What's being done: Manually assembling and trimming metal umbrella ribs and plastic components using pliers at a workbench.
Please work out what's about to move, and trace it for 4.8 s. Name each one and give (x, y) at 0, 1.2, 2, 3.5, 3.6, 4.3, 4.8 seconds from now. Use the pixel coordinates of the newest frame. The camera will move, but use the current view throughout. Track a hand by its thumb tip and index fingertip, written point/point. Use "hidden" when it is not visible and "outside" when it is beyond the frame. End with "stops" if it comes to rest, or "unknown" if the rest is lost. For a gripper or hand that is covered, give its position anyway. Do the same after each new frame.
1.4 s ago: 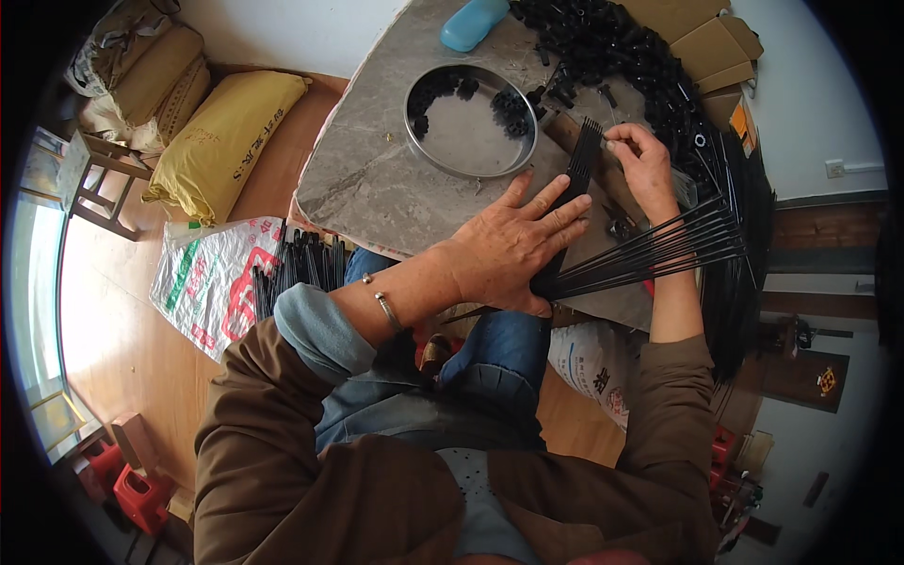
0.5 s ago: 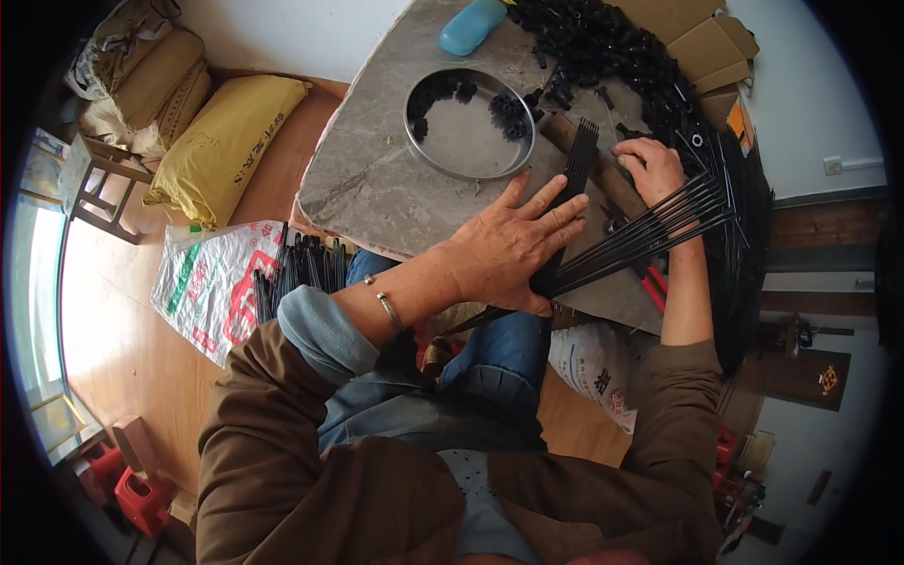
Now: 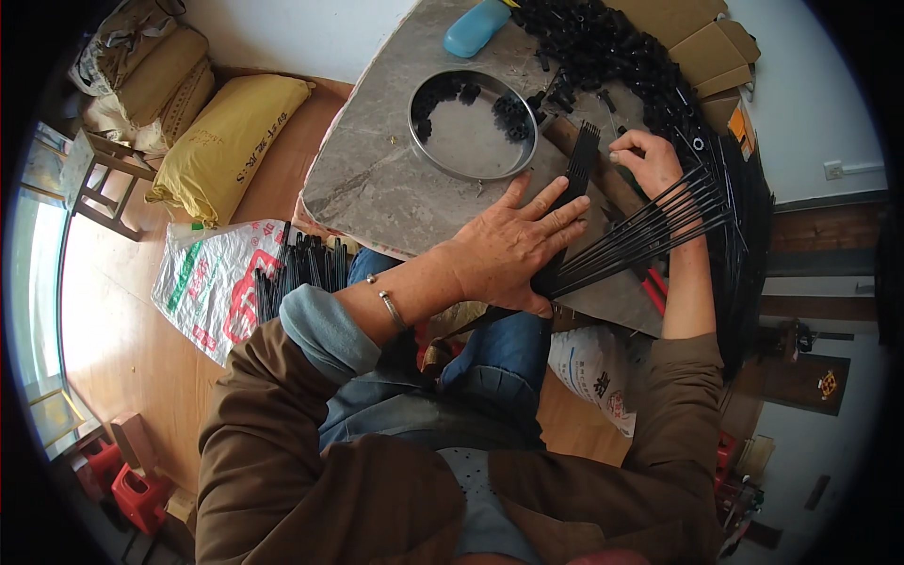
bundle of black umbrella ribs: (554, 261) (551, 278) (548, 278) hidden (549, 279) (545, 278) (580, 305)
thin metal tie wire: hidden hidden (622, 173) (608, 157) (607, 157) hidden hidden
left hand: (543, 306)/(582, 222) (532, 329)/(578, 244) (531, 329)/(578, 246) unknown
right hand: (619, 152)/(622, 149) (677, 164)/(676, 158) (639, 178)/(634, 169) (631, 160)/(623, 155) (628, 160)/(620, 154) (610, 178)/(594, 157) (542, 387)/(509, 365)

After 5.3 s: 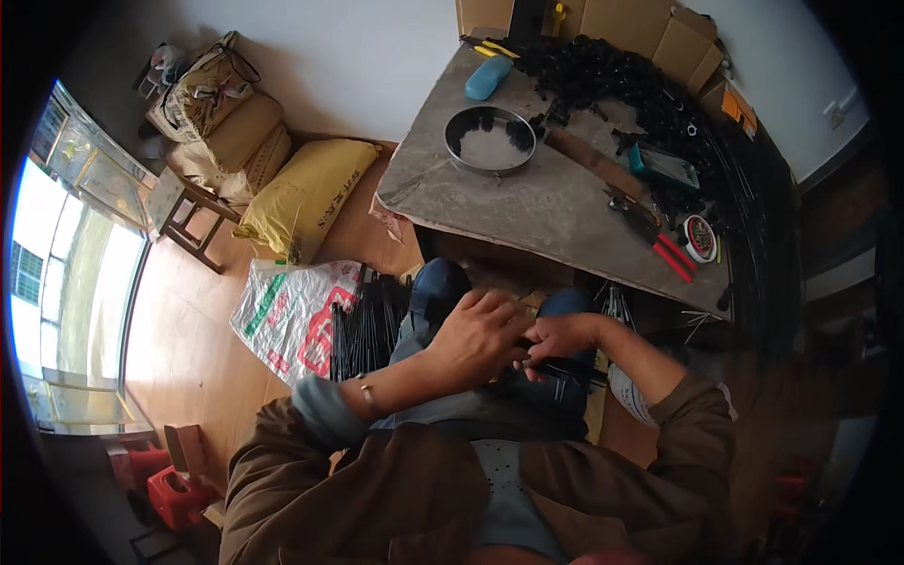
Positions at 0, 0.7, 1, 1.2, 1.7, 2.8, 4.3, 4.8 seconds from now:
bundle of black umbrella ribs: (544, 364) (609, 220) (529, 280) (537, 284) (591, 313) (565, 350) (576, 340) (529, 360)
black plastic umbrella runner: hidden hidden hidden hidden hidden hidden (596, 93) (513, 254)
left hand: (520, 343)/(525, 323) (601, 246)/(597, 263) (532, 309)/(540, 314) (535, 306)/(546, 308) (602, 304)/(605, 321) (577, 279)/(583, 268) (624, 87)/(616, 103) (529, 267)/(537, 253)
right hand: (526, 368)/(521, 371) (520, 344)/(519, 315) (487, 371)/(481, 361) (485, 391)/(479, 383) (649, 273)/(629, 256) (564, 335)/(551, 313) (585, 315)/(573, 303) (545, 307)/(533, 306)

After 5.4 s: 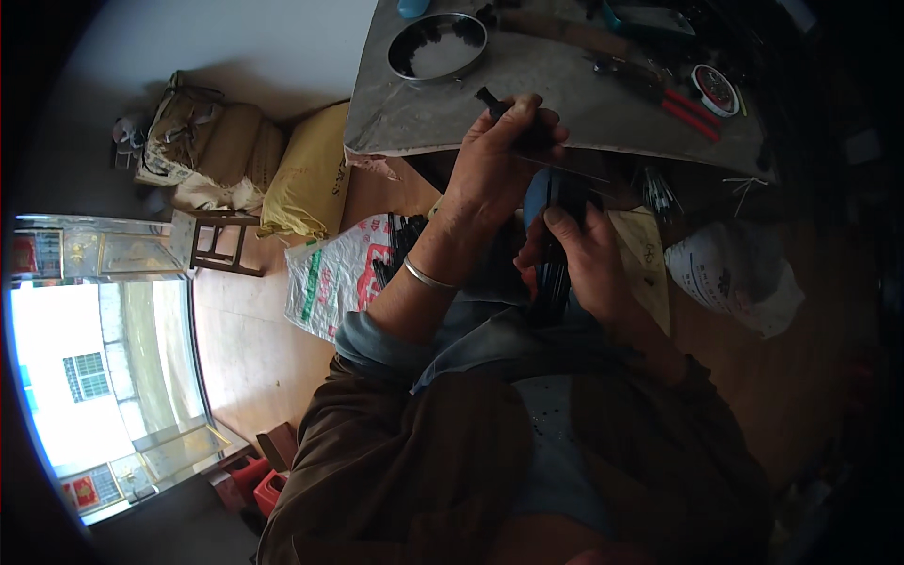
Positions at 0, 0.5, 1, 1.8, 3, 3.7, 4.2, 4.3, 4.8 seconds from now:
black plastic umbrella runner: (501, 112) (521, 129) (510, 126) (501, 128) (493, 143) (516, 164) (512, 171) (511, 171) (517, 175)
thin metal tie wire: (576, 172) (597, 170) (583, 168) hidden (573, 164) (585, 167) (584, 168) (585, 167) (575, 165)
left hand: (518, 103)/(537, 105) (546, 136)/(557, 130) (539, 133)/(549, 122) (546, 137)/(544, 133) (532, 147)/(536, 157) (553, 176)/(544, 166) (553, 181)/(548, 167) stops
right hand: (552, 206)/(539, 215) (569, 199)/(553, 203) (561, 199)/(549, 204) (555, 198)/(548, 204) (551, 203)/(542, 199) (555, 199)/(546, 195) (551, 209)/(549, 210) (553, 209)/(546, 210) (559, 206)/(544, 204)

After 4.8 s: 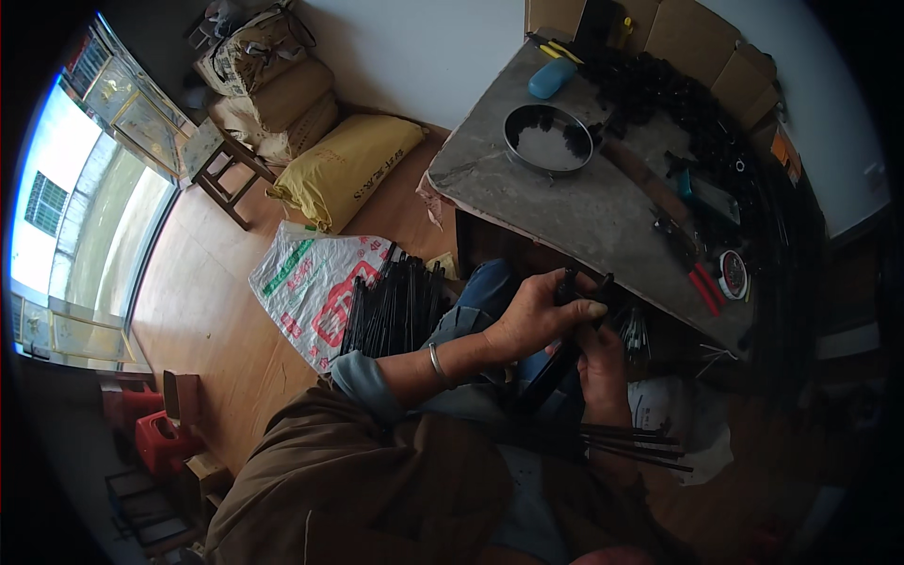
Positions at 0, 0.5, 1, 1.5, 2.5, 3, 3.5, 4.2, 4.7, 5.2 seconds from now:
black plastic umbrella runner: (566, 287) (560, 292) (574, 228) (600, 241) (605, 254) (604, 255) (600, 257) (597, 255) (601, 270) (616, 280)
left hand: (597, 307)/(595, 296) (593, 319)/(593, 312) (571, 186)/(600, 226) (605, 226)/(615, 248) (613, 260)/(621, 250) (606, 250)/(622, 248) (600, 251)/(619, 255) (593, 245)/(611, 253) (590, 307)/(593, 280) (593, 316)/(605, 296)
right hand: (581, 324)/(566, 316) (578, 326)/(570, 309) (575, 309)/(586, 289) (574, 308)/(581, 297) (573, 306)/(578, 296) (575, 307)/(576, 303) (575, 309)/(576, 304) (574, 305)/(574, 303) (580, 312)/(578, 304) (585, 326)/(580, 315)

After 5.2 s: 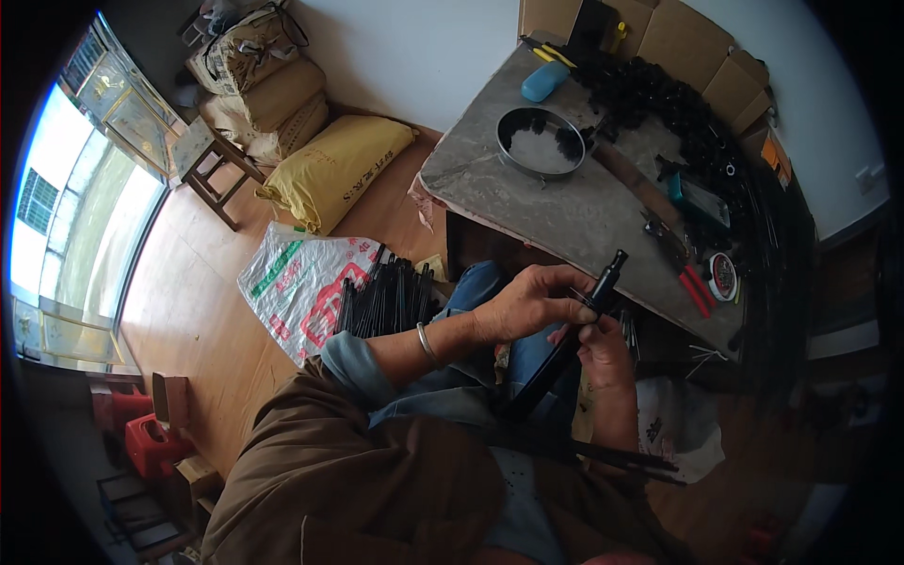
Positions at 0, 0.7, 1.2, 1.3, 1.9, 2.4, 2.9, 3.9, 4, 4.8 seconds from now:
bundle of black umbrella ribs: (548, 370) (544, 377) (556, 335) (545, 331) (537, 317) (536, 316) (538, 321) (544, 320) (545, 319) (538, 310)
black plastic umbrella runner: (607, 281) (606, 284) (619, 255) (609, 249) (592, 248) (583, 247) (585, 253) (587, 253) (586, 251) (577, 233)
left hand: (585, 316)/(597, 297) (583, 316)/(595, 298) (595, 336)/(599, 296) (593, 288)/(590, 259) (578, 282)/(579, 263) (572, 280)/(573, 266) (579, 290)/(581, 278) (571, 273)/(581, 277) (572, 272)/(583, 278) (561, 247)/(573, 260)
right hand: (576, 327)/(571, 316) (587, 326)/(576, 296) (587, 287)/(583, 282) (584, 281)/(585, 267) (567, 295)/(574, 288) (556, 295)/(556, 309) (557, 299)/(556, 310) (569, 297)/(563, 282) (566, 297)/(562, 281) (579, 280)/(579, 264)

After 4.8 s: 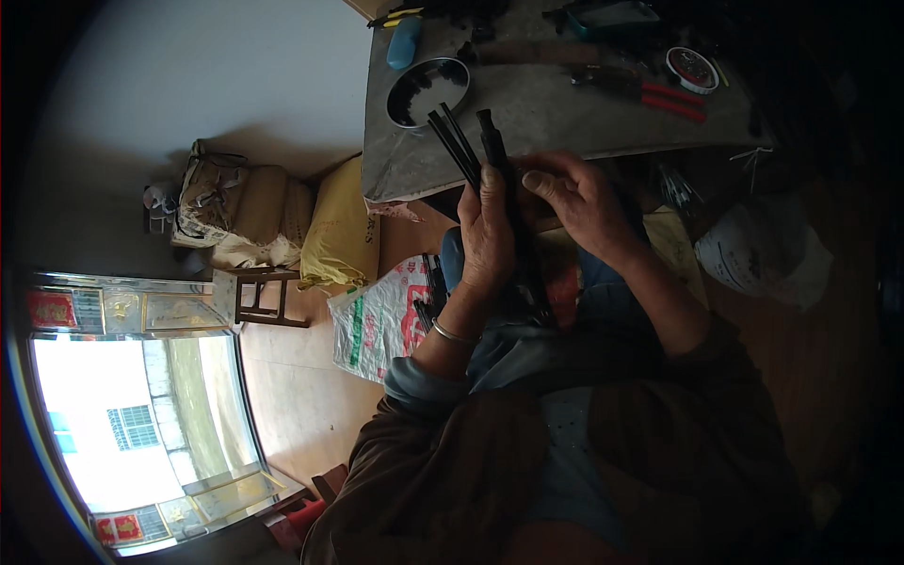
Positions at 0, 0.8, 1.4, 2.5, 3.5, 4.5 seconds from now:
bundle of black umbrella ribs: (511, 233) (523, 242) (521, 251) (511, 239) (518, 254) (511, 255)
black plastic umbrella runner: (493, 143) (497, 154) (495, 151) (486, 144) (505, 162) (500, 164)
red-handled pliers: (643, 92) (643, 92) (628, 91) (596, 195) (603, 267) (596, 266)
left hand: (484, 167)/(515, 166) (507, 179)/(521, 169) (499, 175)/(525, 187) (488, 167)/(512, 177) (494, 183)/(532, 200) (485, 187)/(536, 209)
right hand: (524, 181)/(523, 165) (538, 175)/(537, 180) (633, 105)/(646, 96) (613, 205)/(614, 183) (642, 267)/(629, 297) (612, 273)/(591, 296)

